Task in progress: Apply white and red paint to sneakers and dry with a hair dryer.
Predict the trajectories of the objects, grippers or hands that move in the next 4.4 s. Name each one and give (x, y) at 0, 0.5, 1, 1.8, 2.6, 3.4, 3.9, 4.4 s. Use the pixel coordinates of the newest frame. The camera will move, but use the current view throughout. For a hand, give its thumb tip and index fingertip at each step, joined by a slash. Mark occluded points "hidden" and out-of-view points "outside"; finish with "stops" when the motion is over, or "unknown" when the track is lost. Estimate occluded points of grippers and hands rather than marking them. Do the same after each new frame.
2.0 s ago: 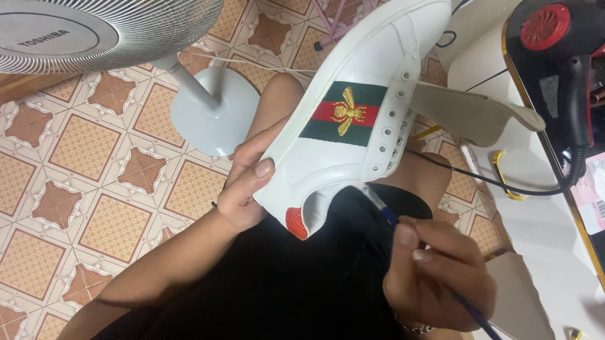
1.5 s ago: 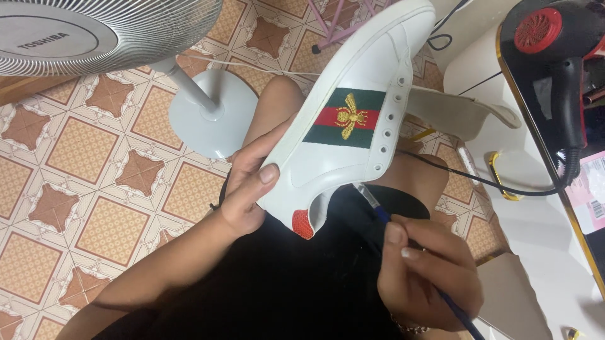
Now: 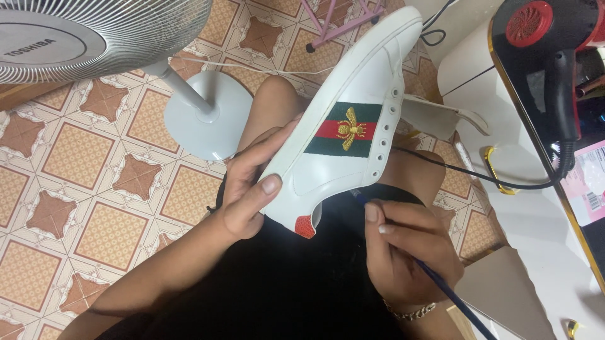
white sneaker with bee stripe: (344, 130) (344, 128) (345, 128) (296, 116) (326, 85) (325, 80) (328, 89) (327, 86)
blue paintbrush: (423, 267) (434, 255) (453, 254) (602, 213) outside stops
red and black hair dryer: (554, 33) (554, 33) (554, 33) (554, 33) (554, 33) (560, 65) (387, 158) (391, 149)
left hand: (276, 184)/(298, 128) (277, 179)/(296, 121) (279, 181)/(297, 124) (243, 136)/(263, 112) (282, 88)/(303, 90) (280, 90)/(302, 92) (280, 81)/(301, 91) (281, 80)/(301, 90)
right hand: (365, 210)/(389, 227) (375, 199)/(396, 212) (375, 190)/(395, 201) (545, 200)/outside (603, 182)/outside (506, 135)/(537, 128) (373, 200)/(383, 187) (370, 192)/(373, 193)

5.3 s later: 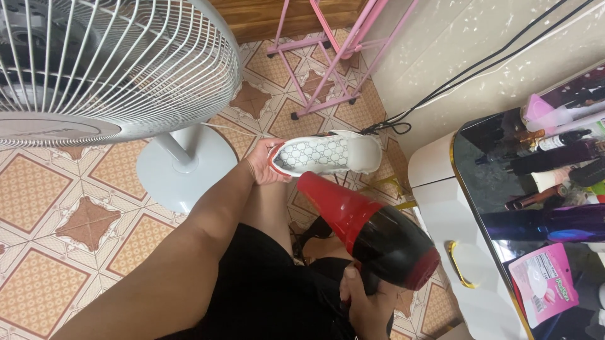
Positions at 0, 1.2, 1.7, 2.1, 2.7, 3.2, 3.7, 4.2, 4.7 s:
right hand: (349, 267)/(354, 262) (354, 270)/(352, 275) (349, 267)/(346, 285) (352, 266)/(348, 287) (352, 270)/(346, 282) (353, 267)/(350, 273) stops

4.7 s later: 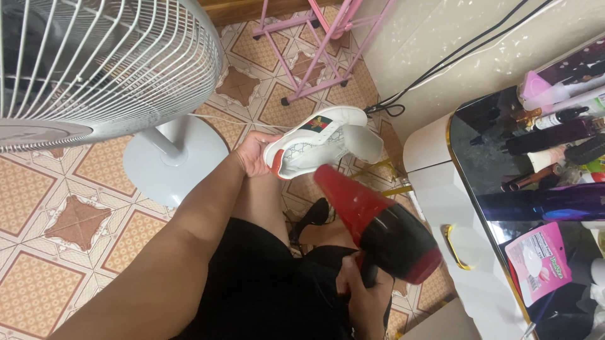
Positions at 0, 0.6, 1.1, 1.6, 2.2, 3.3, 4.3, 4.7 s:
red and black hair dryer: (380, 227) (383, 228) (383, 227) (377, 225) (385, 218) (401, 217) (387, 222) (384, 226)
right hand: (349, 258)/(347, 265) (355, 259)/(349, 264) (350, 258)/(348, 265) (346, 257)/(342, 266) (353, 249)/(349, 264) (360, 248)/(361, 251) (352, 252)/(350, 265) (349, 253)/(347, 266)

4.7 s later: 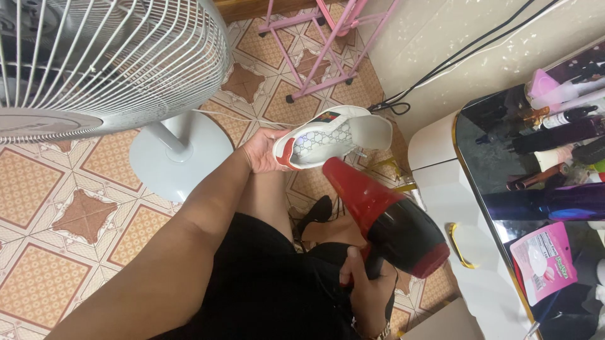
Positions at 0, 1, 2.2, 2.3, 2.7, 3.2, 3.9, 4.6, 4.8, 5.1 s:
red and black hair dryer: (389, 222) (386, 221) (388, 224) (389, 222) (387, 224) (385, 226) (378, 227) (384, 223) (395, 220) (376, 223)

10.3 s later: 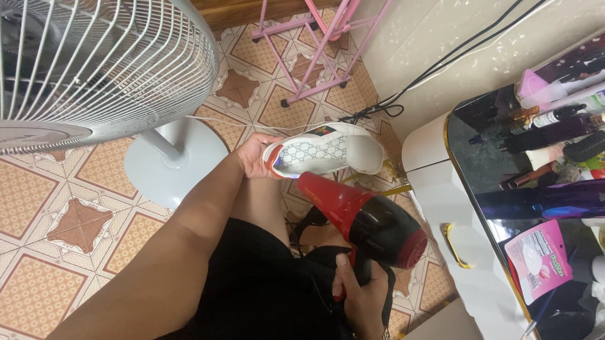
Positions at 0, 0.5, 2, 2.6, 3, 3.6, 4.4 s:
red and black hair dryer: (368, 222) (364, 220) (380, 221) (372, 225) (379, 226) (376, 225) (384, 224)
right hand: (343, 255)/(340, 272) (342, 254)/(341, 274) (351, 253)/(349, 267) (347, 260)/(347, 269) (348, 258)/(347, 265) (347, 259)/(346, 270) (352, 258)/(351, 265)

